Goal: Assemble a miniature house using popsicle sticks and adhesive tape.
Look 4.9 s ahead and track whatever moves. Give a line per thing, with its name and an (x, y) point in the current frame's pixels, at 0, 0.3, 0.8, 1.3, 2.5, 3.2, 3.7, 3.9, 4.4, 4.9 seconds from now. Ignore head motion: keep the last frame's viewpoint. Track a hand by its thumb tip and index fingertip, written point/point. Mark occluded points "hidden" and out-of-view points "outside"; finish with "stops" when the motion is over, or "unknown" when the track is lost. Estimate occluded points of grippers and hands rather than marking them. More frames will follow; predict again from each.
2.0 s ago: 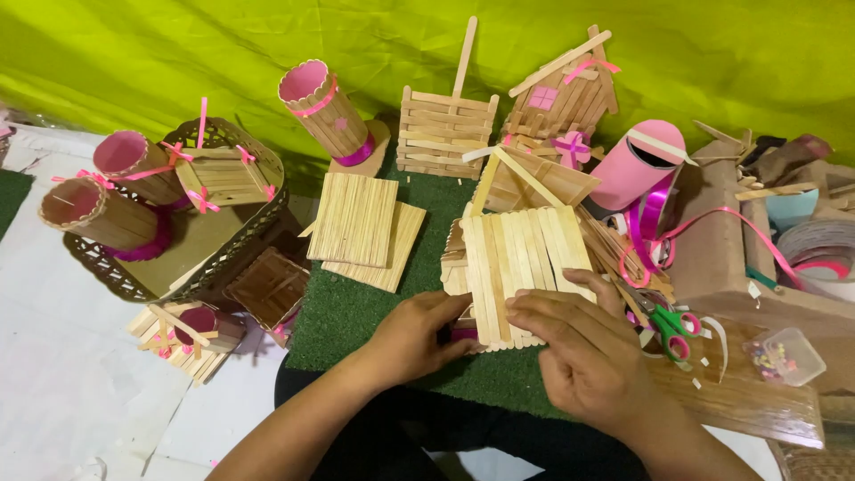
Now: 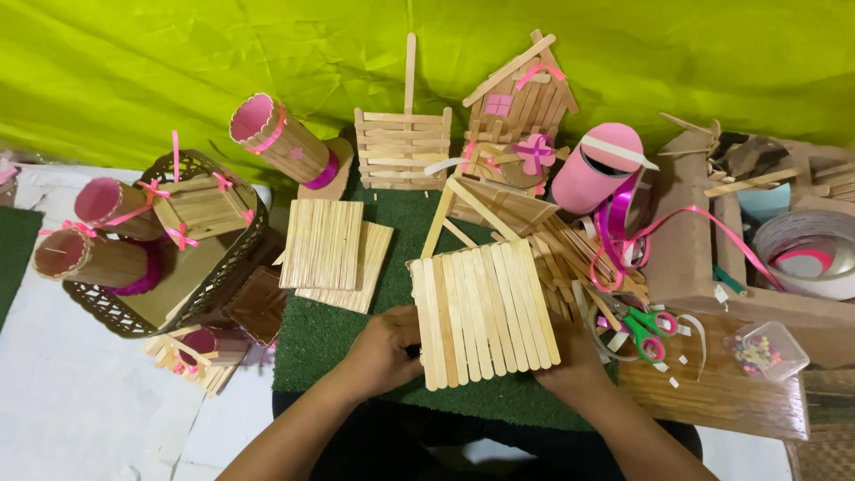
left hand: (449, 354)/(450, 342) (446, 357)/(450, 340) (442, 362)/(449, 341) (436, 357)/(445, 347) (464, 378)/(455, 336) (448, 326)/(451, 327) (451, 319)/(436, 339) (454, 317)/(450, 329) (462, 310)/(476, 315) (468, 312)/(474, 331)
right hand: (519, 344)/(513, 325) (529, 363)/(526, 324) (564, 364)/(536, 318) (522, 347)/(521, 356) (541, 332)/(525, 323) (543, 330)/(527, 320) (543, 328)/(530, 322) (543, 326)/(528, 311) (540, 323)/(523, 312) (540, 322)/(525, 321)

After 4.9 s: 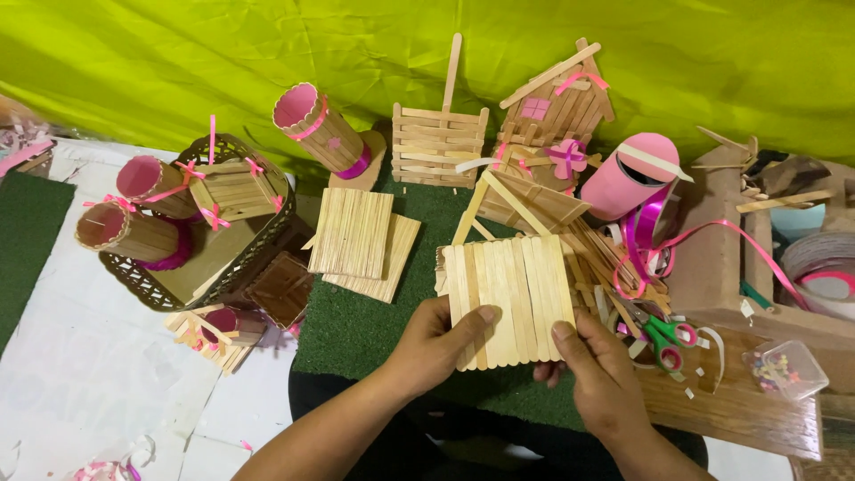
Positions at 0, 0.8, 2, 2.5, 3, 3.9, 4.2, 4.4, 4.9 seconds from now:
left hand: (489, 312)/(493, 331) (494, 309)/(476, 343) (492, 310)/(489, 335) (495, 310)/(499, 331) (494, 303)/(492, 324) (519, 357)/(530, 334) (507, 353)/(527, 335) (518, 350)/(528, 336) (522, 348)/(533, 337)
right hand: (559, 327)/(544, 326) (551, 327)/(533, 315) (564, 330)/(586, 299) (543, 371)/(534, 332) (523, 372)/(522, 326) (532, 356)/(527, 325) (537, 353)/(530, 328) (539, 352)/(531, 329) (549, 338)/(536, 330)

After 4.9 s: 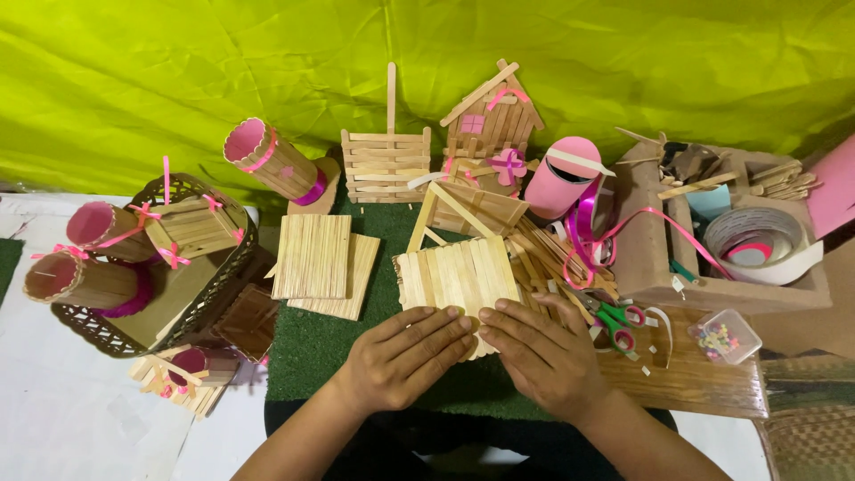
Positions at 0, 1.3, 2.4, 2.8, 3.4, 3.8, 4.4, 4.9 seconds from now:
right hand: (494, 337)/(480, 331) (490, 339)/(481, 330) (509, 331)/(496, 322) (509, 331)/(495, 323) (496, 335)/(482, 328) (504, 335)/(489, 321) (500, 336)/(483, 324) (498, 340)/(479, 328)

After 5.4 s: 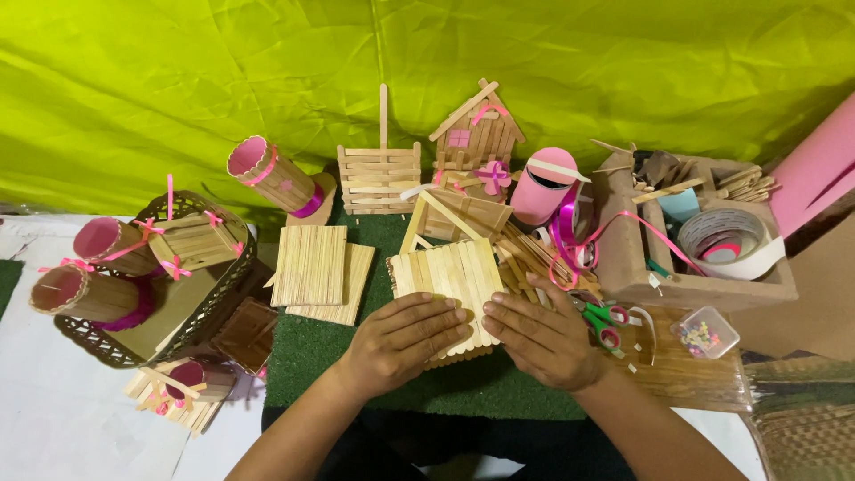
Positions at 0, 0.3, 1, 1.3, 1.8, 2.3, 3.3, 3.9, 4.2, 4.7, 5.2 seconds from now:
thin roll of white adhesive tape: hidden hidden hidden hidden hidden hidden (591, 330) (598, 289) (609, 278) (600, 281) (538, 343)
left hand: (452, 337)/(473, 332) (454, 335)/(472, 332) (454, 331)/(471, 327) (455, 332)/(472, 329) (463, 336)/(473, 326) (467, 339)/(476, 323) (459, 343)/(463, 324) (386, 317)/(402, 295) (402, 324)/(405, 361) (406, 335)/(423, 343) (412, 341)/(411, 326)
right hand: (500, 334)/(480, 325) (506, 330)/(483, 321) (509, 327)/(483, 318) (512, 327)/(485, 318) (501, 328)/(482, 317) (507, 336)/(496, 311) (566, 335)/(582, 330) (620, 284)/(613, 309) (641, 265)/(629, 283) (613, 276)/(599, 258) (521, 355)/(508, 331)

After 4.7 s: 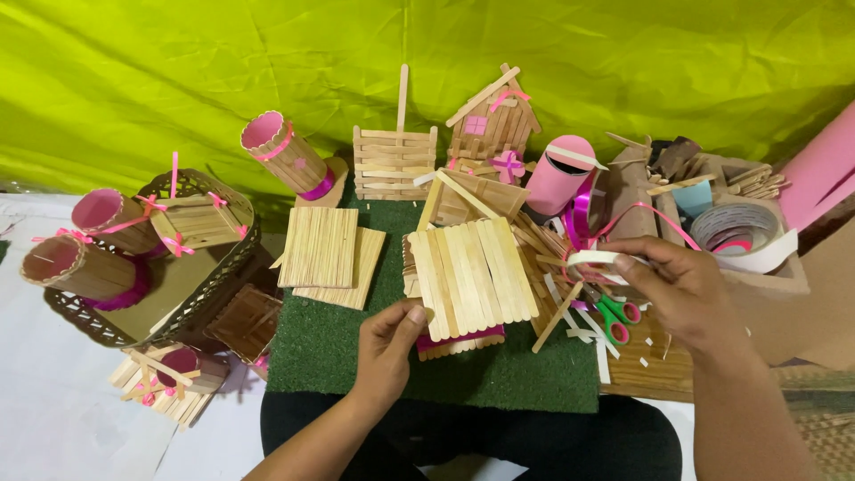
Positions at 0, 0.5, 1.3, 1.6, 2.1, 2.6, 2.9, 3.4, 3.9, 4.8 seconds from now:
thin roll of white adhesive tape: (605, 267) (555, 310) hidden hidden hidden hidden (456, 281) (452, 273) stops
left hand: (420, 312)/(435, 322) (425, 317)/(424, 303) (401, 308)/(424, 320) (400, 306)/(432, 319) (409, 311)/(430, 322) (408, 310)/(419, 321) (409, 308)/(416, 324) (411, 308)/(419, 326) (413, 311)/(418, 328) (421, 314)/(427, 330)
right hand: (618, 262)/(605, 245) (539, 321)/(526, 299) (412, 312)/(411, 298) (402, 317)/(408, 301) (414, 352)/(412, 304) (432, 297)/(437, 283) (439, 292)/(445, 283) (436, 290)/(439, 281) (434, 290)/(438, 279) (441, 285)/(445, 283)

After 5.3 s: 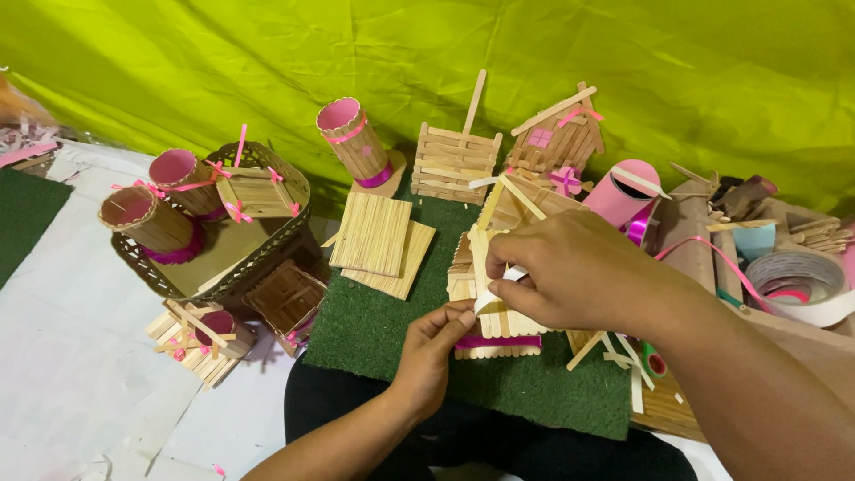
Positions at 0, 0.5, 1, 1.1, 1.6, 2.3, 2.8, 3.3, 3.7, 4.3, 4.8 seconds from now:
left hand: (470, 316)/(476, 329) (474, 315)/(481, 327) (475, 314)/(481, 330) (476, 314)/(480, 330) (477, 312)/(480, 331) (480, 313)/(476, 332) (477, 312)/(486, 326) (482, 313)/(476, 333) (477, 317)/(475, 313) (482, 323)/(477, 309) (486, 322)/(488, 317)
right hand: (500, 285)/(503, 285) (500, 285)/(500, 283) (501, 290)/(500, 290) (503, 290)/(502, 290) (514, 291)/(513, 292) stops

